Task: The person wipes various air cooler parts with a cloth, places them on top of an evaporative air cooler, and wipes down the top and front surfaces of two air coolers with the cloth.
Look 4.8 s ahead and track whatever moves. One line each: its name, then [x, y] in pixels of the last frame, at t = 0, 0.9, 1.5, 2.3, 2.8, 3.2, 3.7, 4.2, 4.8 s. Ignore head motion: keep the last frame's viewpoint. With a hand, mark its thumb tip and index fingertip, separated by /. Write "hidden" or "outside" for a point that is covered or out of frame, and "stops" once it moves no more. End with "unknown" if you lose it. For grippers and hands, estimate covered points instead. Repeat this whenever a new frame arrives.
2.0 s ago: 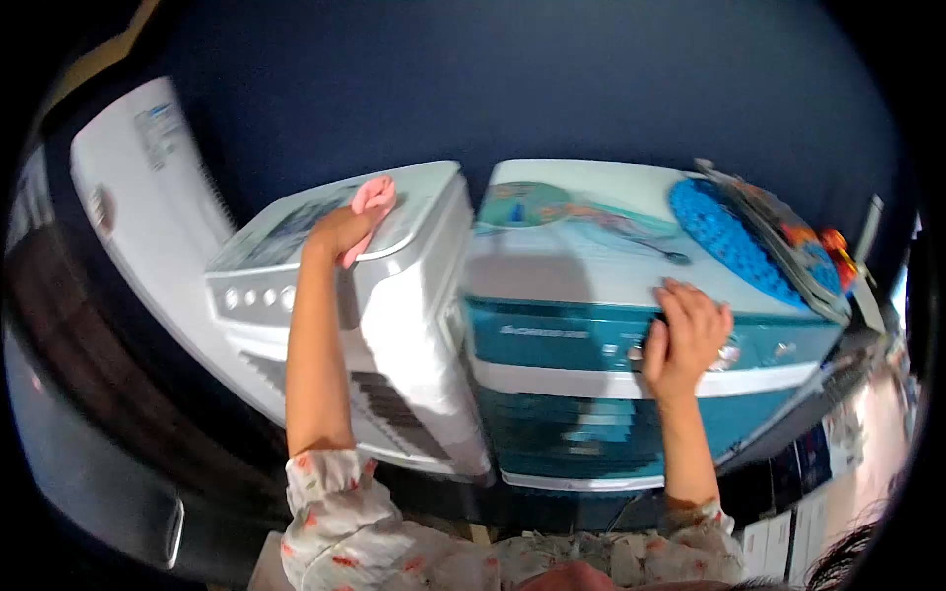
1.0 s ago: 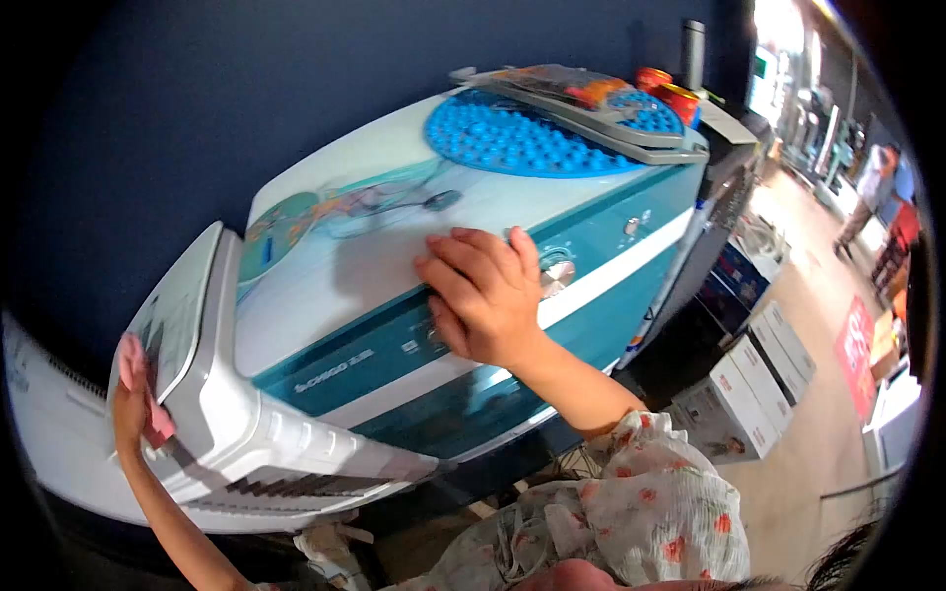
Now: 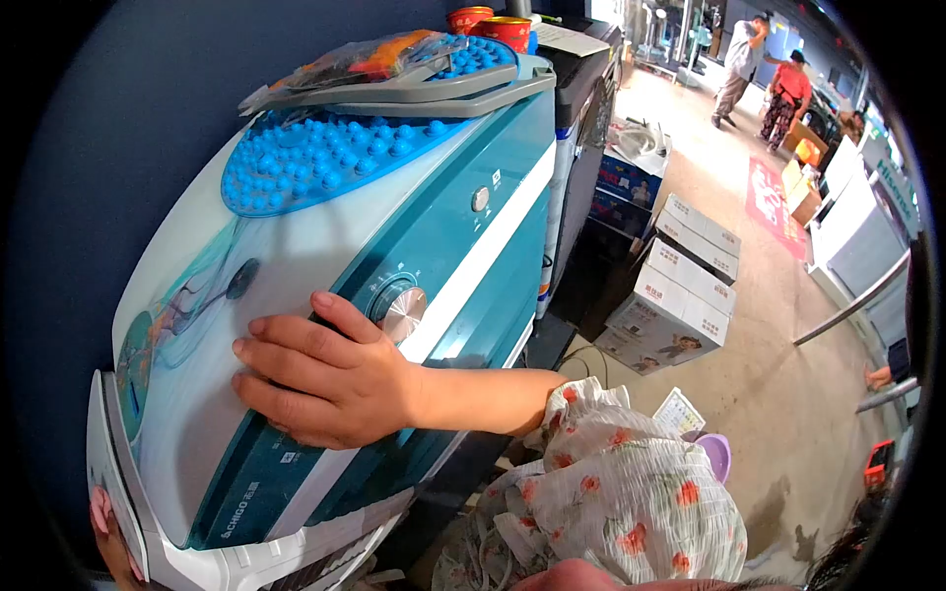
pink cloth: [105, 517] [104, 466] [81, 434] [124, 491] [142, 577] [109, 536] hidden [121, 535] hidden
left hand: [109, 505]/[103, 489] [109, 461]/[97, 433] [89, 420]/[92, 421] [139, 507]/[130, 475] [142, 568]/[121, 541] [105, 526]/[103, 519] unknown
right hand: [278, 412]/[251, 382] [289, 398]/[265, 355] [299, 395]/[282, 354] [284, 398]/[249, 367] [298, 413]/[258, 381] [298, 402]/[259, 375] [283, 396]/[255, 351] [281, 391]/[243, 352] [300, 380]/[276, 325]

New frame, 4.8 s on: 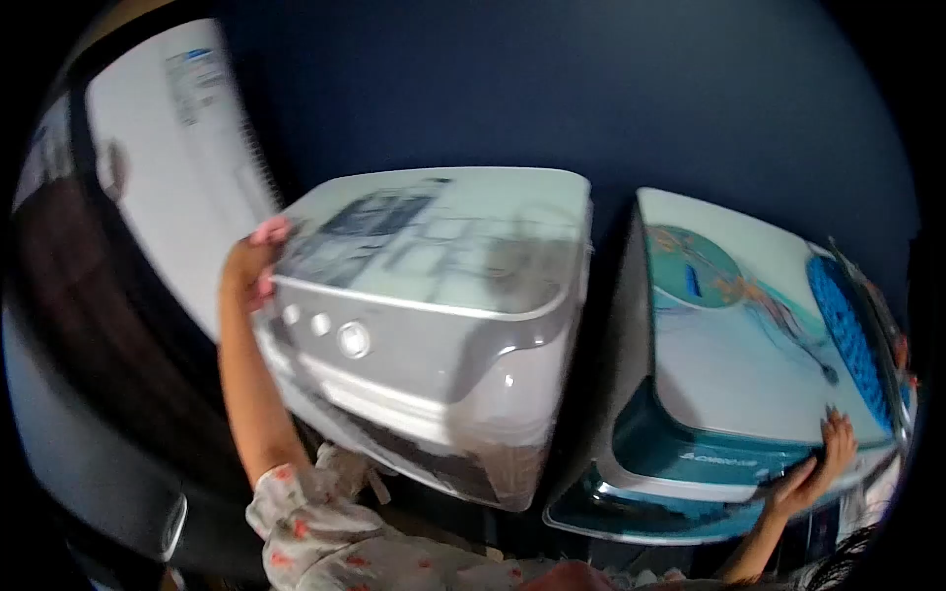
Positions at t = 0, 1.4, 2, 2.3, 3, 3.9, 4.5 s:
pink cloth: [268, 241] [454, 257] [493, 179] [419, 159] [393, 170] [325, 182] [285, 212]
left hand: [276, 232]/[284, 229] [469, 274]/[493, 240] [491, 183]/[517, 182] [428, 163]/[439, 163] [400, 183]/[411, 178] [328, 186]/[325, 194] [287, 220]/[294, 219]

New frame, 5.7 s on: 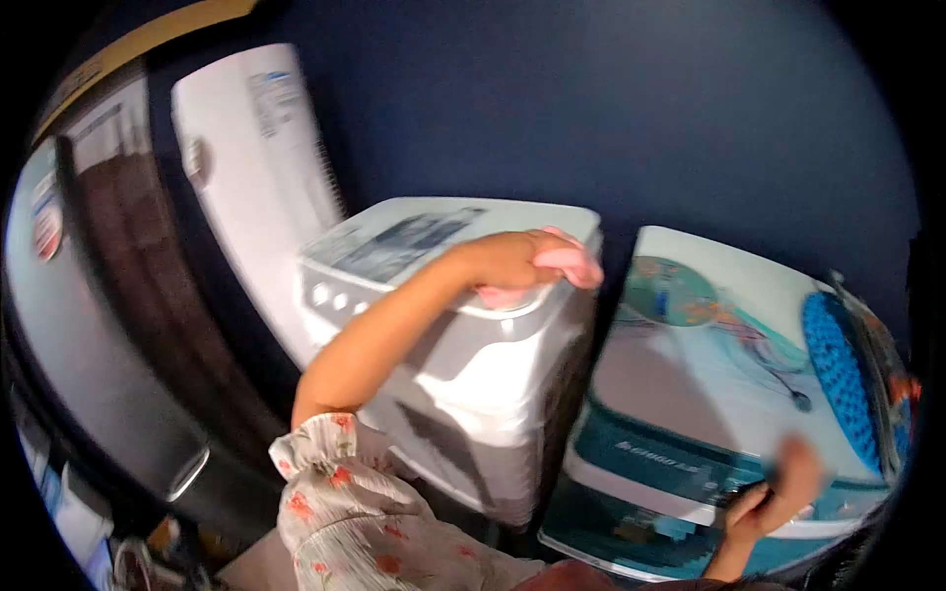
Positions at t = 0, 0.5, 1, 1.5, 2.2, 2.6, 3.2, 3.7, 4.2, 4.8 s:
pink cloth: [550, 266] [343, 241] [296, 262] [313, 315] [311, 286] [343, 294] [412, 358] [289, 297] [303, 315] [323, 332]
left hand: [561, 282]/[584, 267] [341, 248]/[350, 244] [293, 256]/[300, 256] [316, 323]/[309, 310] [303, 291]/[307, 278] [336, 298]/[339, 285] [424, 367]/[426, 347] [290, 315]/[285, 291] [315, 330]/[322, 311] [315, 347]/[327, 329]

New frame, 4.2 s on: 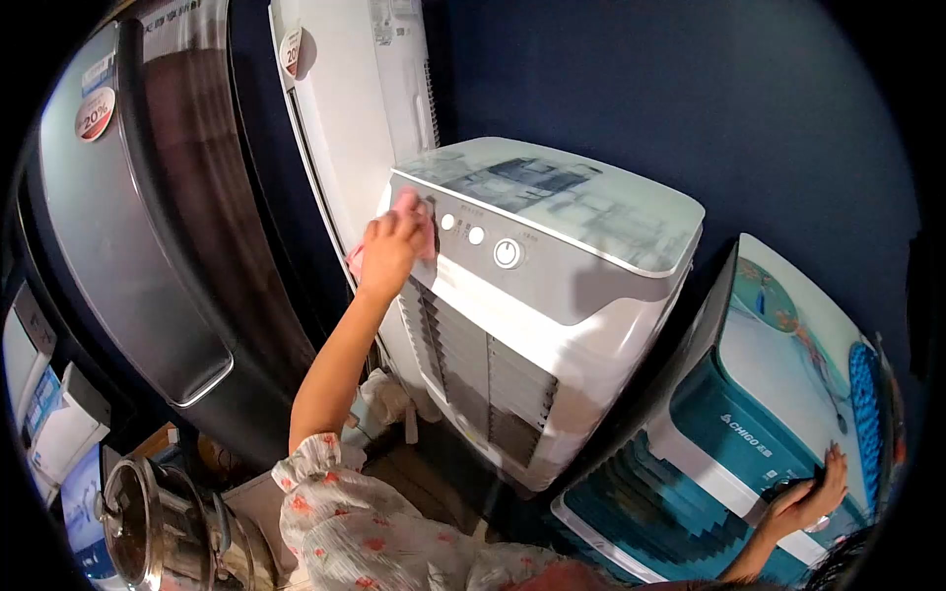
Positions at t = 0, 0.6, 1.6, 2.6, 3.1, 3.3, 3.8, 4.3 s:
pink cloth: [405, 228] [430, 250] [535, 325] [645, 378] [510, 327] [567, 354] [586, 393] [551, 415]
left hand: [416, 246]/[427, 228] [415, 265]/[437, 247] [531, 342]/[538, 305] [647, 400]/[653, 376] [523, 336]/[495, 307] [579, 376]/[556, 340] [590, 404]/[591, 370] [546, 416]/[545, 398]

